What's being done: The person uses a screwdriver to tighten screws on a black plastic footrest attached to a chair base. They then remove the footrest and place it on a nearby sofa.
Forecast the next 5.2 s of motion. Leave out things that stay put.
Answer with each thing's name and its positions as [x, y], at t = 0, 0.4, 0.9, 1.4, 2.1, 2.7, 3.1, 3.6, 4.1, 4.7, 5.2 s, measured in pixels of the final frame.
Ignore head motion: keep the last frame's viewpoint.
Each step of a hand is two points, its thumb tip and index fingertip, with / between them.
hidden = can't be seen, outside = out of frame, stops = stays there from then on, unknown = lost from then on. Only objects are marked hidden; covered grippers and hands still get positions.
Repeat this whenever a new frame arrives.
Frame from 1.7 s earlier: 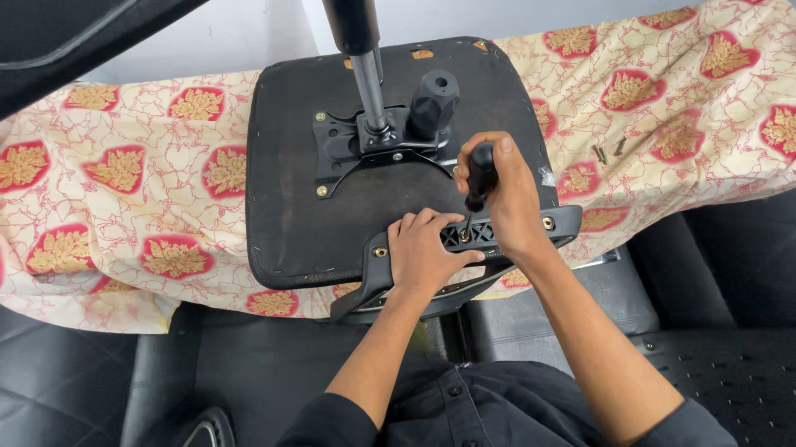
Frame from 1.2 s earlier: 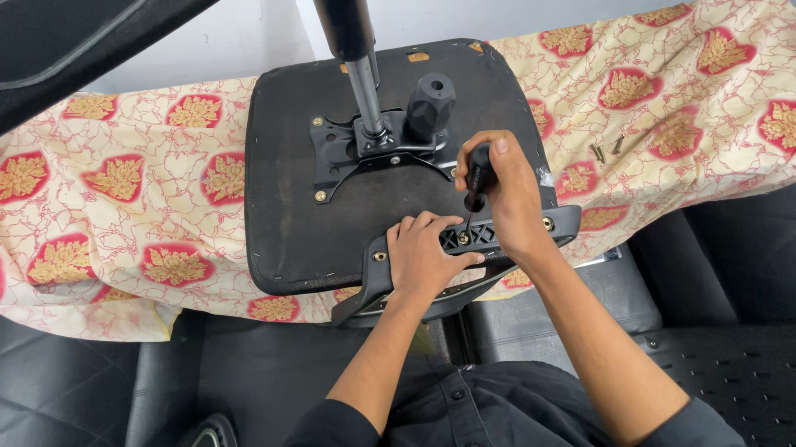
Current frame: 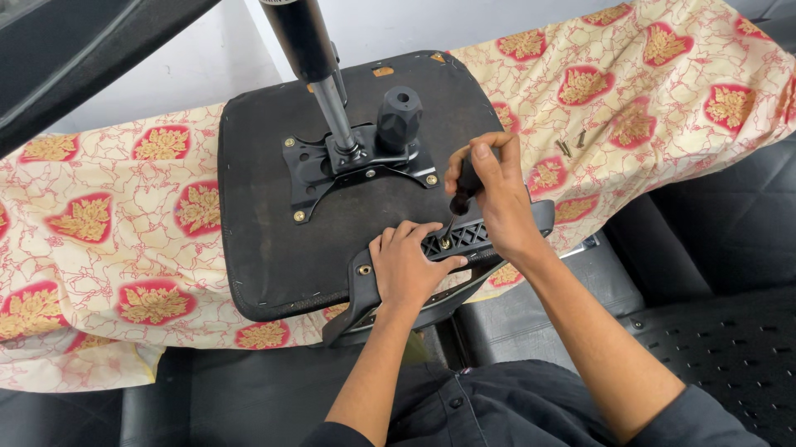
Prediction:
black-handled screwdriver: [464, 191] [460, 196] [458, 196] [455, 195] [455, 192] [462, 195] [459, 194] [447, 203] [443, 200] [454, 200] [461, 198]
right hand: [484, 146]/[470, 147] [472, 149]/[462, 153] [466, 149]/[458, 152] [457, 154]/[454, 153] [484, 145]/[444, 156] [473, 151]/[457, 144] [476, 151]/[447, 143] [443, 178]/[440, 169] [423, 193]/[439, 169] [442, 181]/[449, 168] [473, 171]/[461, 165]

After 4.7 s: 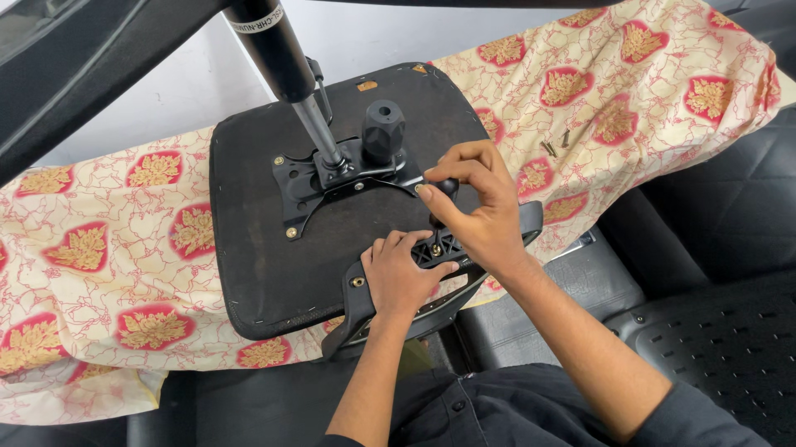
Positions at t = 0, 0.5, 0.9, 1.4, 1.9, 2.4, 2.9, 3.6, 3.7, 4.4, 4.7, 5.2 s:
left hand: [457, 268]/[429, 237] [454, 269]/[427, 238] [455, 267]/[426, 237] [454, 268]/[426, 238] [455, 267]/[426, 237] [455, 268]/[427, 238] [454, 269]/[427, 238] [446, 255]/[431, 241] [445, 256]/[431, 245] [440, 258]/[432, 249] [434, 256]/[432, 249] [432, 254]/[431, 249]
right hand: [427, 191]/[433, 178] [457, 179]/[445, 175] [456, 177]/[448, 161] [459, 177]/[461, 168] [452, 180]/[432, 169] [439, 183]/[428, 172] [449, 176]/[452, 162] [449, 173]/[449, 166] [446, 176]/[439, 168] [450, 172]/[429, 167] [446, 178]/[446, 165] [442, 178]/[443, 163]

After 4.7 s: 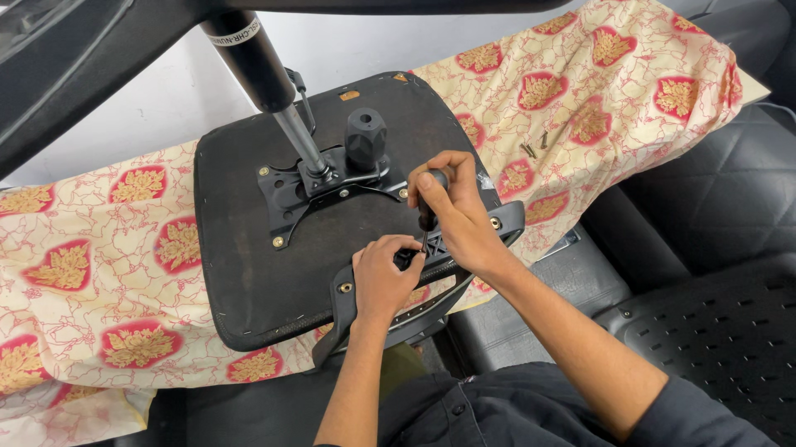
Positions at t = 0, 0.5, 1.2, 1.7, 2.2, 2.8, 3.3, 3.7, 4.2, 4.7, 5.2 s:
right hand: [428, 178]/[427, 165] [423, 178]/[425, 164] [424, 176]/[410, 167] [420, 177]/[406, 169] [427, 170]/[411, 171] [430, 174]/[408, 179] [433, 177]/[417, 175] [422, 179]/[423, 173] [422, 172]/[418, 165] stops

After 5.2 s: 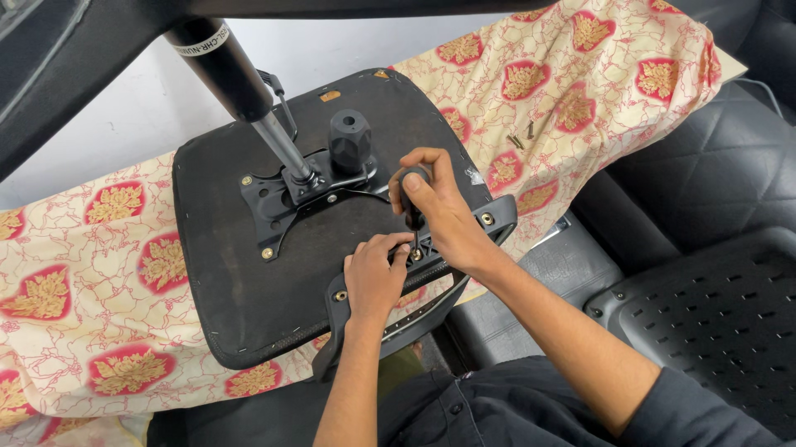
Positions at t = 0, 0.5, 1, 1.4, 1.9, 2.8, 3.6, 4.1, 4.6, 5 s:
right hand: [413, 176]/[403, 168] [426, 160]/[402, 168] [421, 165]/[397, 171] [417, 167]/[393, 171] [415, 169]/[393, 173] [404, 172]/[398, 168] [423, 158]/[397, 172] [417, 160]/[389, 174] [426, 156]/[395, 171] [415, 163]/[407, 164]

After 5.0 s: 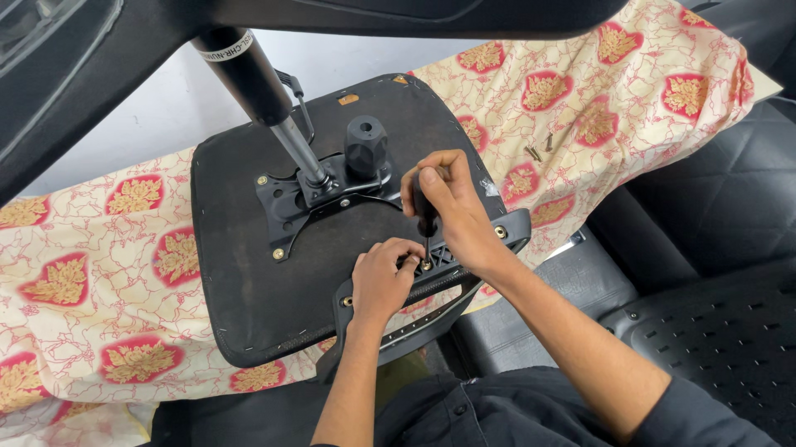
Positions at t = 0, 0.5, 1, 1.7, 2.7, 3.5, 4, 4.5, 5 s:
right hand: [428, 170]/[420, 170] [420, 179]/[417, 175] [428, 172]/[422, 170] [423, 178]/[397, 190] [417, 178]/[397, 175] [417, 169]/[410, 165] [408, 182]/[404, 174] [415, 179]/[413, 174] [409, 191]/[409, 181]

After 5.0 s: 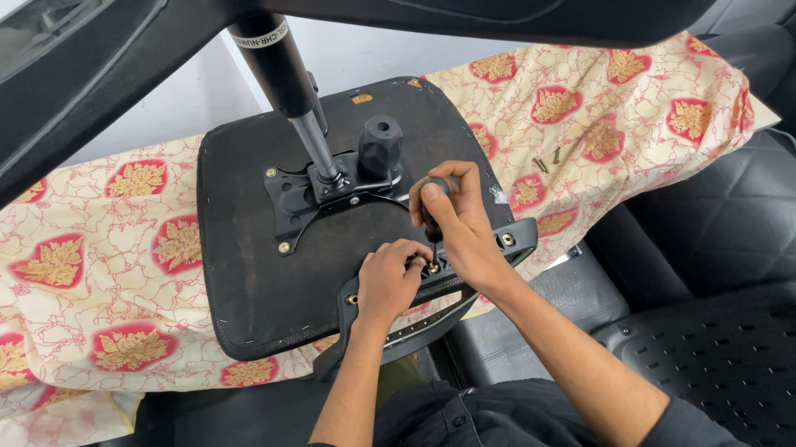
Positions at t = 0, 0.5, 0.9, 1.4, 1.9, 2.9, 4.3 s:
right hand: [431, 187]/[428, 178] [434, 184]/[426, 179] [437, 183]/[432, 171] [445, 175]/[418, 178] [447, 168]/[442, 169] [432, 179]/[435, 170] [446, 164]/[416, 176]

